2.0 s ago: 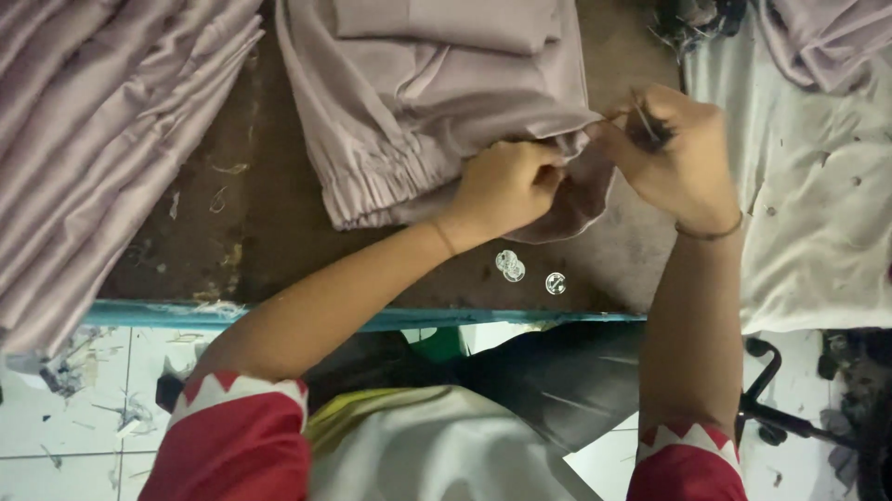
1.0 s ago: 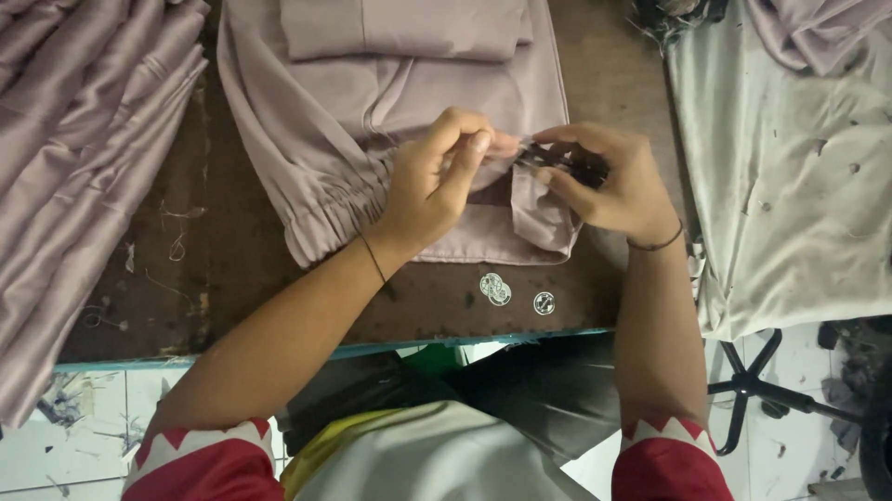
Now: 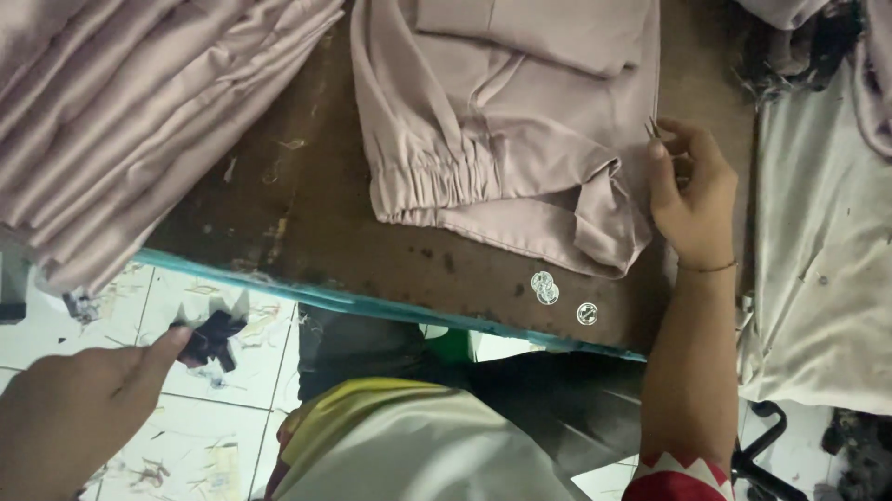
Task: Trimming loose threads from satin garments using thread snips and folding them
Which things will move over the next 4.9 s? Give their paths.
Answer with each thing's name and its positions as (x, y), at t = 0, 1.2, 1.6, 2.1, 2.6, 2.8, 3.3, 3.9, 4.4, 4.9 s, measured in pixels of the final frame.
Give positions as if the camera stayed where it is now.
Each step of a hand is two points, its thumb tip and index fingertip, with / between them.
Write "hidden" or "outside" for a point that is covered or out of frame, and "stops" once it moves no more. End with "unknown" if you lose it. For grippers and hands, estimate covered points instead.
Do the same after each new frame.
black thread snips: (669, 150) (670, 250) (653, 277) (649, 278) (650, 282) (650, 281) (647, 280) (650, 281) (647, 276) (674, 285)
mauve satin trousers with elastic waistband: (509, 118) (499, 104) (498, 98) (507, 113) (515, 114) (518, 118) (526, 126) (536, 127) (526, 116) (505, 91)
left hand: (193, 339)/(161, 400) (358, 184)/(362, 167) (331, 200)/(336, 168) (340, 242)/(300, 189) (285, 257)/(268, 220) (307, 263)/(306, 227) (292, 333)/(284, 319) (266, 316)/(243, 297) (258, 310)/(261, 306) (335, 256)/(301, 220)
right hand: (658, 146)/(659, 126) (645, 249)/(669, 215) (633, 274)/(650, 241) (636, 274)/(647, 239) (636, 277)/(646, 238) (638, 278)/(645, 239) (636, 276)/(642, 239) (637, 275)/(643, 238) (633, 274)/(638, 239) (631, 289)/(636, 239)

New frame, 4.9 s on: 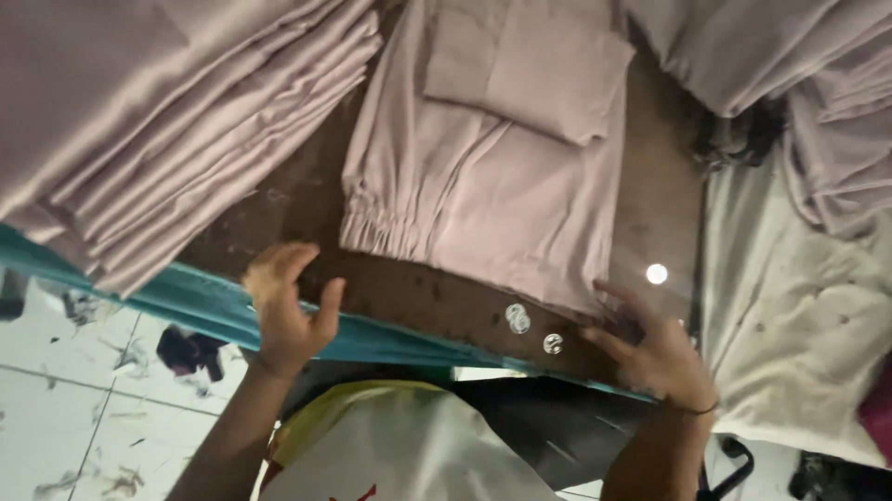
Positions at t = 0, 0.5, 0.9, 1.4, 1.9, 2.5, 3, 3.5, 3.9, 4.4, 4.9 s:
black thread snips: (627, 323) (641, 52) (587, 11) (516, 210) (612, 195) (595, 216) (601, 221) (605, 227) (619, 231) (650, 167) outside
mauve satin trousers with elastic waistband: (495, 146) (495, 146) (501, 131) (504, 121) (500, 132) (506, 139) (501, 137) (498, 141) (504, 140) (500, 124) (503, 112)
left hand: (340, 279)/(313, 247) (358, 242)/(343, 205) (350, 240)/(337, 202) (357, 250)/(343, 211) (365, 195)/(351, 183) (407, 161)/(396, 163) (408, 209)/(390, 170) (376, 201)/(365, 150) (388, 187)/(395, 183) (401, 217)/(400, 190) (400, 203)/(399, 176)
right hand: (591, 324)/(598, 281) (606, 53)/(628, 68) (551, 46)/(573, 7) (510, 226)/(500, 198) (577, 196)/(593, 197) (579, 226)/(582, 232) (579, 232)/(586, 239) (576, 233)/(595, 252) (589, 239)/(598, 253) (622, 160)/(628, 181) outside

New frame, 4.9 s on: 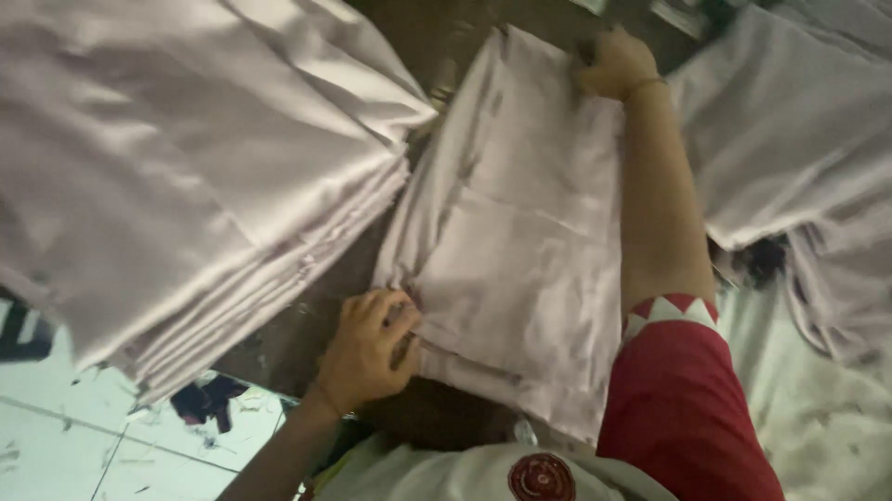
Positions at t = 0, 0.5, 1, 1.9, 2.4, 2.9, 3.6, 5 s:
black thread snips: (587, 52) (615, 85) (521, 367) (640, 257) (637, 276) (629, 281) (642, 292) (623, 348)
mauve satin trousers with elastic waistband: (516, 230) (516, 246) (503, 282) (505, 292) (503, 287) (506, 297) (498, 304) (523, 324)
left hand: (416, 343)/(417, 318) (412, 339)/(416, 319) (412, 345)/(409, 318) (411, 386)/(443, 346) (476, 302)/(458, 296) (521, 171)/(527, 175) (482, 187)/(465, 172) (573, 308)/(582, 265)
right hand: (582, 72)/(589, 70) (615, 100)/(633, 81) (512, 375)/(521, 348) (620, 258)/(644, 221) (612, 273)/(620, 272) (609, 277)/(617, 270) (624, 288)/(637, 290) (605, 336)/(639, 320)

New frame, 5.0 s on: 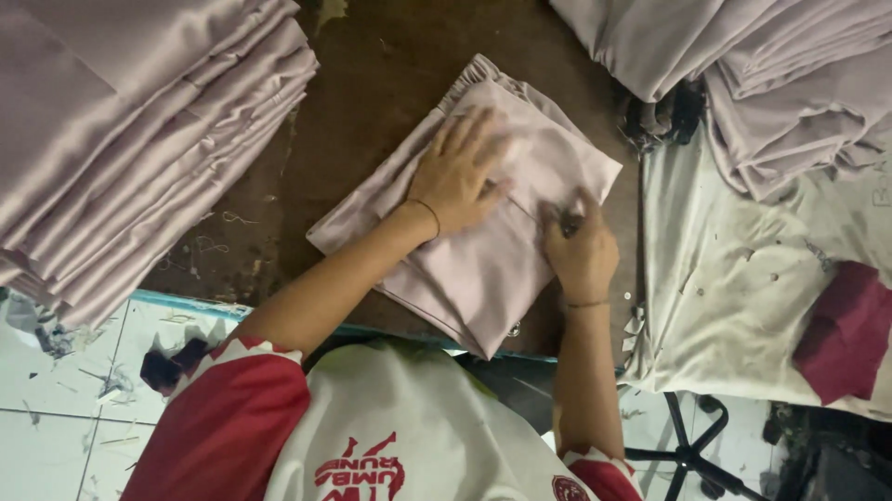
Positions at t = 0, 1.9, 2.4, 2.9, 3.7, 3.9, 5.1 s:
black thread snips: (569, 220) outside (470, 126) (684, 74) (674, 70) (668, 70) (432, 325)
mauve satin trousers with elastic waistband: (471, 216) outside outside outside stops
mauve satin garment with pink hem: (655, 35) (655, 35) (655, 35) outside outside outside (473, 187)
right hand: (550, 212)/(581, 190) outside (450, 102)/(443, 103) (657, 49)/(674, 65) (643, 49)/(665, 65) (638, 46)/(662, 62) (407, 332)/(408, 327)

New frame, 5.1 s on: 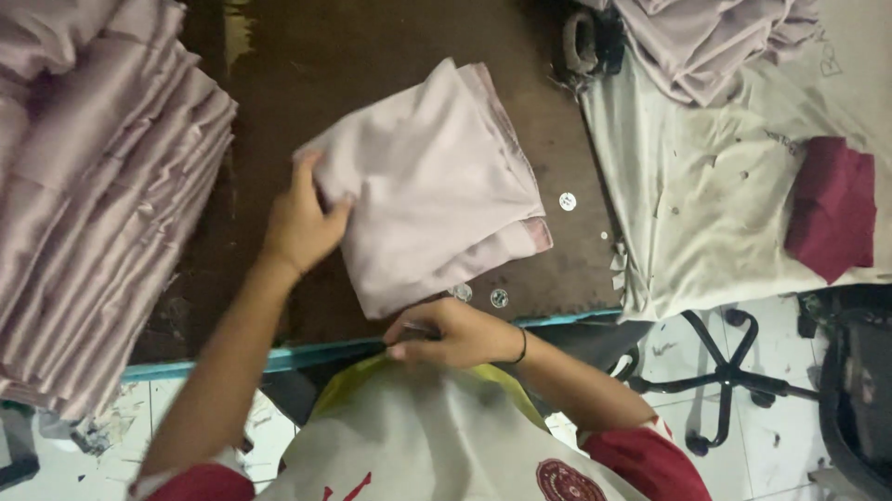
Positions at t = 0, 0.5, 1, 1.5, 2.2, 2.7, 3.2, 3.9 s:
black thread snips: (421, 331) (601, 191) (550, 112) (559, 275) (531, 224) (515, 232) (554, 37) (528, 115)
mauve satin garment with pink hem: (425, 188) (424, 135) (414, 135) (419, 168) (418, 169) (418, 170) (415, 148) (408, 156)
left hand: (350, 199)/(321, 152) (389, 56)/(372, 11) (425, 249)/(420, 194) (330, 234)/(321, 219) (369, 229)/(351, 232) (365, 219)/(355, 224) (340, 86)/(346, 91) (321, 161)/(324, 160)
right hand: (398, 345)/(400, 339) (571, 179)/(571, 200) (536, 120)/(538, 125) (534, 281)/(536, 281) (513, 249)/(505, 203) (513, 238)/(497, 215) (551, 52)/(556, 50) (515, 105)/(519, 115)

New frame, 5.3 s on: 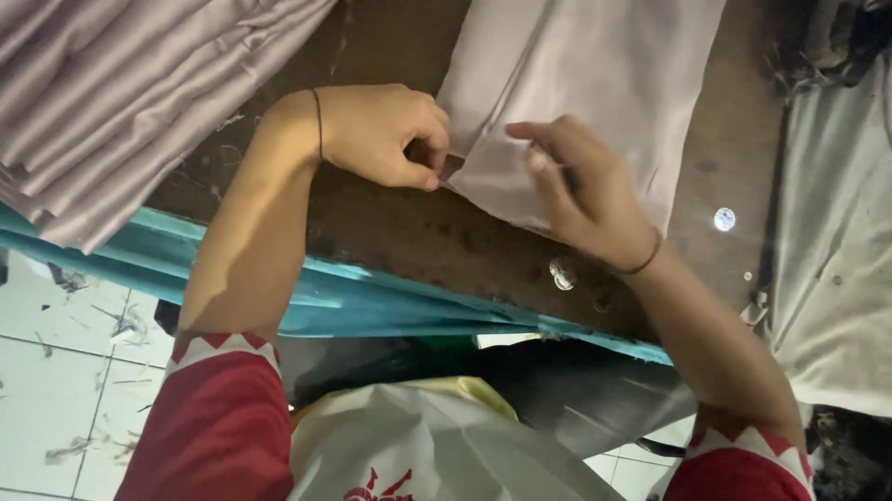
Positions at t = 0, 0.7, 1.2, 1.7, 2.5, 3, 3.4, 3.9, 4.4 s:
black thread snips: (566, 175) (514, 184) (471, 201) (466, 203) (494, 199) (513, 211) (562, 156) (578, 190) (569, 196)
left hand: (432, 186)/(424, 187) (427, 201)/(416, 203) (428, 225)/(430, 230) (431, 226)/(432, 231) (437, 211)/(434, 182) (460, 196)/(456, 193) (516, 188)/(517, 192) (529, 192)/(532, 192) (528, 192)/(532, 192)
right hand: (536, 156)/(511, 129) (485, 192)/(492, 150) (477, 210)/(471, 196) (477, 211)/(471, 204) (489, 204)/(491, 182) (507, 225)/(504, 194) (549, 174)/(550, 141) (561, 210)/(551, 178) (550, 214)/(545, 191)

